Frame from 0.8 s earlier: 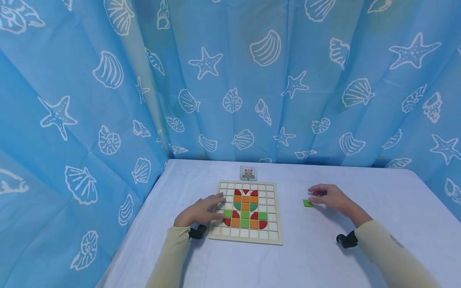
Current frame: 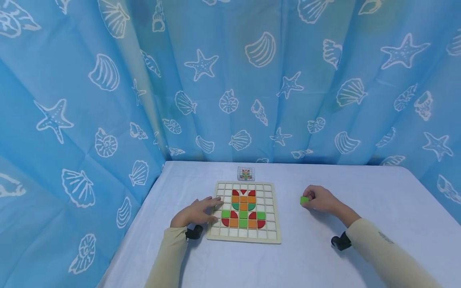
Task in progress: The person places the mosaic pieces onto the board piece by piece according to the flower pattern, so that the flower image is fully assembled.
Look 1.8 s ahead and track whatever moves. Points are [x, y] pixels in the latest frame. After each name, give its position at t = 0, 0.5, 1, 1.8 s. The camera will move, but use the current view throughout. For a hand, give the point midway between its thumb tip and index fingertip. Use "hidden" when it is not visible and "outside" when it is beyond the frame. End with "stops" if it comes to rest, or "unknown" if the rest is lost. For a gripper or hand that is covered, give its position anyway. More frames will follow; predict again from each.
green square mosaic tile: [305, 201] [292, 201] [261, 207] [242, 230]
right hand: [303, 199] [292, 197] [263, 202] [244, 226]

